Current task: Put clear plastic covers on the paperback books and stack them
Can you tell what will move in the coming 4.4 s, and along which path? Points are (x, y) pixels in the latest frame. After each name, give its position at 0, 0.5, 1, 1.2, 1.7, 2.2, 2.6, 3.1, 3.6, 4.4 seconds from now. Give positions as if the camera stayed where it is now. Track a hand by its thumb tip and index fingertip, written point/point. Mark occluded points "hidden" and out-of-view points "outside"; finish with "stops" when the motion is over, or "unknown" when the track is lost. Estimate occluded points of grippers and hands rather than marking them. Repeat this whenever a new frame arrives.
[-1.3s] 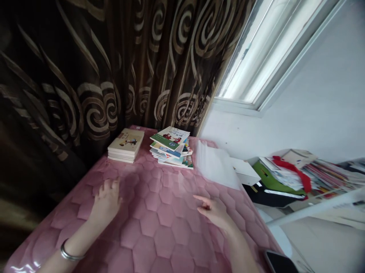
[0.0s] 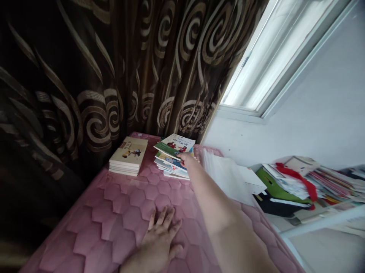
green and white paperback book: (175, 146) (183, 165) (200, 202) (211, 235) (203, 240) (201, 236) (201, 235) (202, 237) stops
left hand: (179, 249)/(182, 222) (181, 248)/(182, 221) (178, 244)/(181, 226) (169, 236)/(176, 215) (170, 236)/(173, 216) (177, 238)/(171, 220) (178, 240)/(172, 214) (179, 246)/(175, 215) (177, 246)/(175, 216) (177, 239)/(175, 211)

